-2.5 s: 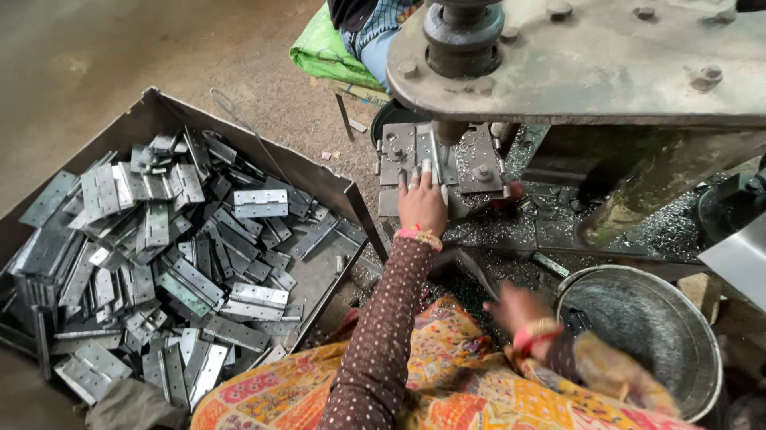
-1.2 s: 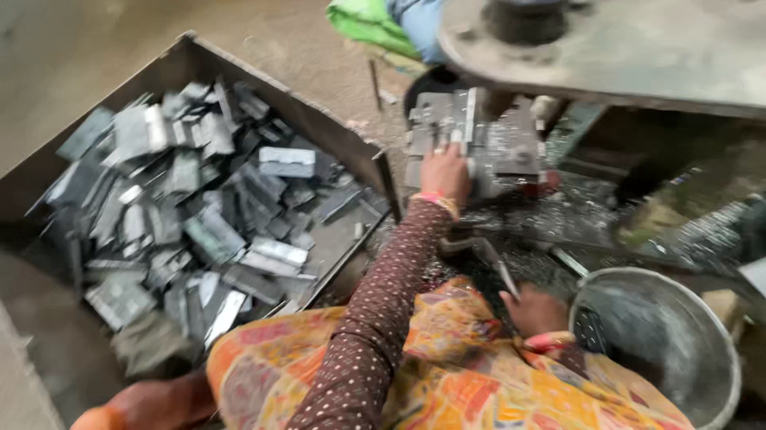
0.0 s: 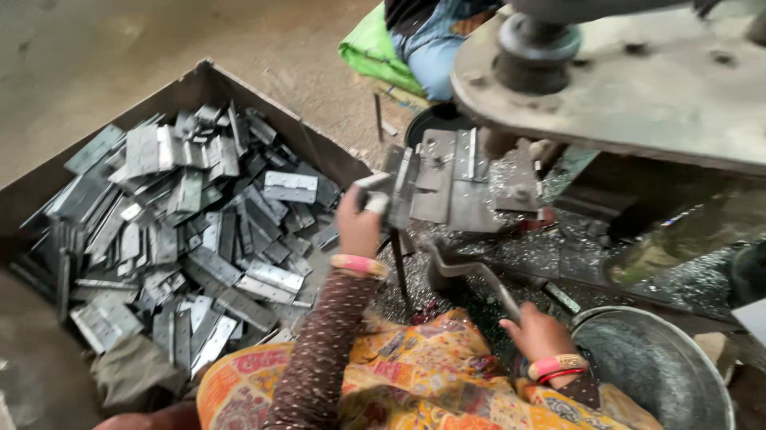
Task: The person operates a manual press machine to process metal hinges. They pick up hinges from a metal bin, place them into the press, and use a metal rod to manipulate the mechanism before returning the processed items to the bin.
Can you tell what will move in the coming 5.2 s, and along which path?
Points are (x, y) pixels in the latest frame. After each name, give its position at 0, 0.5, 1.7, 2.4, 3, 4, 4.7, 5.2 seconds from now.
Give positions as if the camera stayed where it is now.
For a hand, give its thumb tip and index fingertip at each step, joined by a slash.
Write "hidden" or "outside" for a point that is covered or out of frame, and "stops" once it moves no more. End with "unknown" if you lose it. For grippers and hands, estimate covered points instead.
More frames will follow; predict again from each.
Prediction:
bent metal press lever: (493, 283) (497, 277) (501, 281) (503, 284) (499, 293) (503, 288) (509, 282) (500, 283)
steel hinge: (401, 185) (472, 214) (471, 194) (475, 170) (472, 157) (467, 194) (441, 210) (469, 205)
left hand: (382, 196)/(380, 178) (479, 246)/(467, 246) (477, 241)/(463, 223) (479, 208)/(473, 208) (468, 194)/(463, 197) (469, 224)/(465, 218) (476, 216)/(471, 205) (476, 226)/(464, 218)
right hand: (503, 322)/(526, 319) (502, 317)/(526, 308) (506, 314)/(529, 312) (506, 318)/(527, 316) (505, 327)/(527, 322) (505, 305)/(530, 292) (509, 300)/(536, 277) (503, 312)/(526, 304)

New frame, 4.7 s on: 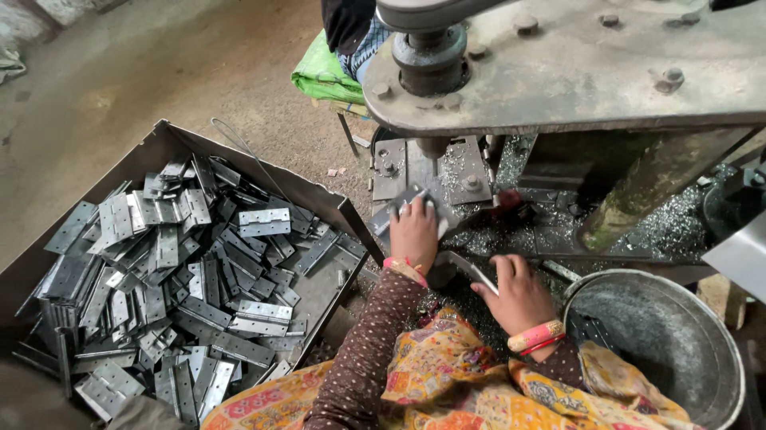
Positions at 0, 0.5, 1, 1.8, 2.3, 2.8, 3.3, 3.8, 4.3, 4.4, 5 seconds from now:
bent metal press lever: (472, 269) (475, 270) (478, 269) (481, 281) (478, 275) (478, 270) (478, 269) (492, 267) (489, 262) (490, 261) (483, 277)
steel hinge: (405, 210) (429, 201) (428, 191) (427, 170) (423, 162) (428, 161) (417, 154) (434, 153) stops
steel hinge: (261, 319) (261, 319) (261, 319) (261, 319) (261, 319) (261, 319) (261, 319) (261, 319) (273, 296) (283, 287) (404, 197)
left hand: (433, 211)/(427, 201) (435, 221)/(425, 214) (430, 218)/(425, 209) (435, 203)/(429, 202) (431, 209)/(426, 209) (429, 199)/(425, 200) (421, 195)/(415, 184) (307, 263)/(311, 251) (273, 301)/(278, 293) (278, 298)/(282, 291) (422, 229)/(405, 200)
right hand: (474, 286)/(496, 260) (481, 298)/(502, 287) (491, 305)/(510, 294) (490, 310)/(513, 305) (489, 307)/(506, 300) (485, 301)/(507, 292) (490, 306)/(509, 301) (510, 308)/(535, 302) (505, 298)/(533, 296) (507, 299)/(533, 297) (497, 311)/(519, 306)

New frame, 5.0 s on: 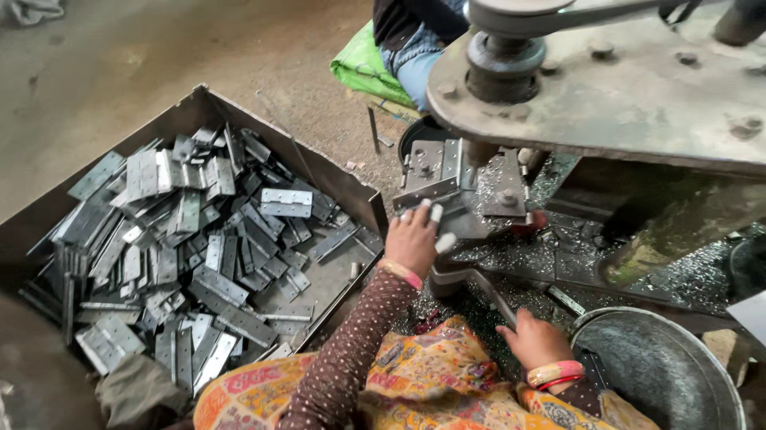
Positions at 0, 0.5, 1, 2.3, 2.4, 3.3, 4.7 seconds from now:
bent metal press lever: (491, 291) (491, 292) (497, 299) (492, 311) (499, 307) (499, 297) (488, 285)
steel hinge: (431, 199) (455, 221) (464, 208) (459, 203) (462, 196) (463, 170) (439, 202)
left hand: (442, 234)/(430, 204) (460, 258)/(442, 230) (465, 236)/(457, 229) (458, 238)/(455, 233) (459, 240)/(455, 236) (463, 205)/(454, 208) (442, 220)/(417, 189)
right hand: (500, 327)/(523, 324) (499, 329)/(524, 327) (504, 333)/(529, 332) (503, 343)/(525, 345) (505, 343)/(526, 342) (505, 332)/(527, 333) (493, 317)/(518, 307)

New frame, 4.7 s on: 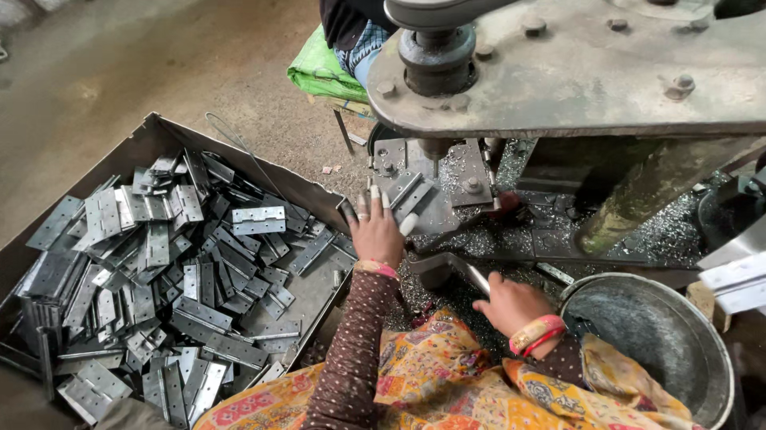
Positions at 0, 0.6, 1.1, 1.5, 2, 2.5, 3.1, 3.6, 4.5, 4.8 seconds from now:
bent metal press lever: (468, 271) (480, 284) (481, 291) (480, 281) (481, 279) (480, 269) (489, 272) (476, 278) stops
steel hinge: (406, 197) (429, 193) (430, 183) (430, 164) (429, 159) (428, 154) stops
steel hinge: (201, 315) (201, 315) (201, 315) (201, 315) (201, 315) (201, 315) (197, 305) (309, 227) (433, 205) (434, 205)
left hand: (413, 214)/(384, 187) (428, 232)/(425, 228) (433, 216)/(424, 207) (436, 200)/(432, 202) (429, 200)/(427, 203) (342, 245)/(333, 235) (222, 310)/(206, 305) (307, 254)/(307, 249) (431, 229)/(426, 225) (436, 226)/(428, 219)
right hand: (476, 303)/(500, 289) (489, 314)/(508, 310) (488, 327)/(509, 325) (488, 310)/(509, 306) (487, 309)/(509, 304) (495, 306)/(521, 304) (506, 310)/(528, 302) (489, 311)/(512, 306) stops

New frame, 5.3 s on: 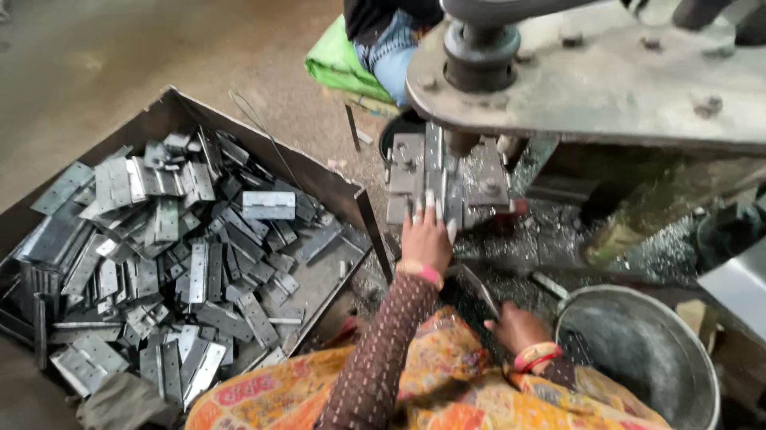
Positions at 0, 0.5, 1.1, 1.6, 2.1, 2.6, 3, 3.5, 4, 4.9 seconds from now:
bent metal press lever: (479, 288) (482, 284) (483, 295) (482, 289) (482, 295) (488, 266) (485, 268) (480, 267) (481, 284) (486, 283)
steel hinge: (444, 196) (439, 180) (444, 186) (446, 166) (444, 159) (452, 223) (421, 196) (442, 198) (446, 191) (448, 161)
left hand: (450, 228)/(437, 216) (443, 216)/(436, 214) (444, 218)/(438, 211) (447, 212)/(442, 211) (440, 188)/(436, 189) (446, 243)/(442, 231) (450, 196)/(443, 188) (445, 223)/(436, 198) (444, 225)/(437, 223) (449, 200)/(447, 193)
right hand: (485, 318)/(506, 314) (489, 321)/(511, 315) (487, 325)/(509, 320) (486, 320)/(507, 317) (490, 318)/(511, 318) (482, 276)/(512, 253) (483, 281)/(512, 257) (485, 304)/(506, 286) (487, 313)/(508, 307) (491, 315)/(512, 313)

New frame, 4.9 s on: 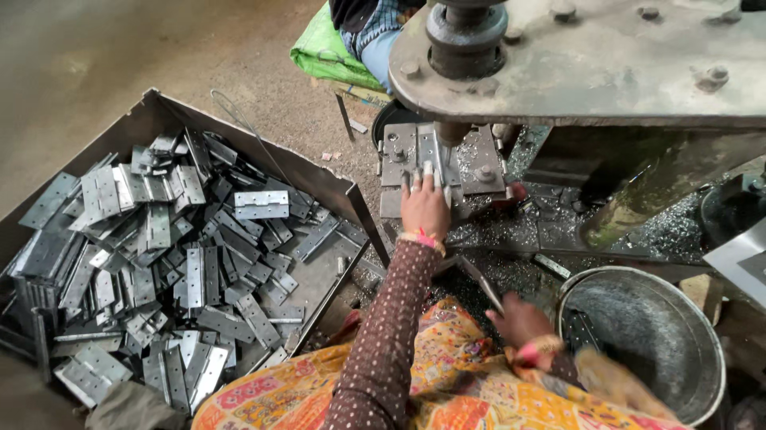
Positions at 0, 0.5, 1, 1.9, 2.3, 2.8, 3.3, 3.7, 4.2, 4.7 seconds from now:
bent metal press lever: (481, 279) (476, 277) (475, 269) (475, 278) (477, 282) (481, 279) (482, 286) (484, 263) (482, 266) (481, 269)
steel hinge: (257, 320) (257, 320) (257, 320) (299, 257) (440, 209) (440, 188) (440, 190) (442, 181) (441, 170) (436, 158)
left hand: (440, 197)/(438, 190) (433, 194)/(429, 190) (300, 258)/(287, 254) (293, 254)/(280, 237) (452, 239)/(435, 208) (442, 213)/(436, 210) (438, 217)/(433, 204) (447, 218)/(435, 202) (443, 205)/(438, 201) (439, 204)/(437, 198)
right hand: (487, 311)/(508, 308) (483, 311)/(503, 308) (489, 307)/(514, 304) (485, 311)/(506, 306) (486, 316)/(508, 305) (491, 316)/(512, 313) (491, 311)/(511, 311) (492, 295)/(514, 291) (488, 303)/(511, 294) (487, 306)/(508, 299)

